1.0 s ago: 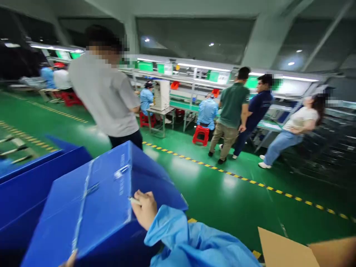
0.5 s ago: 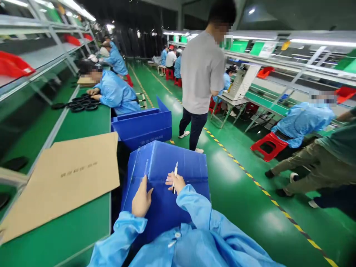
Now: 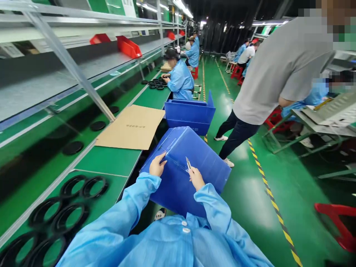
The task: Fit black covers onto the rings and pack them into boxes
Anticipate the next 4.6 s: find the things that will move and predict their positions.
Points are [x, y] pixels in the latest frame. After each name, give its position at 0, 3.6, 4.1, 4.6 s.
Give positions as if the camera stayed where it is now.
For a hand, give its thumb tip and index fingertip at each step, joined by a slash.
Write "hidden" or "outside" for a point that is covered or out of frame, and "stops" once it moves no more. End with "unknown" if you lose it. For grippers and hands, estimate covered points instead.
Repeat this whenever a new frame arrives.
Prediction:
taped blue plastic box: [186, 169] hidden [195, 165] [165, 157]
slim white craft knife: [189, 166] hidden [235, 190] [167, 144]

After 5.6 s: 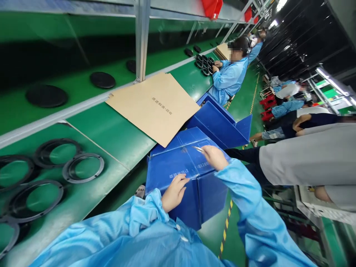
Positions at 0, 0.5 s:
slim white craft knife: [200, 151] [126, 148]
right hand: [201, 152]/[199, 153] [132, 150]/[131, 141]

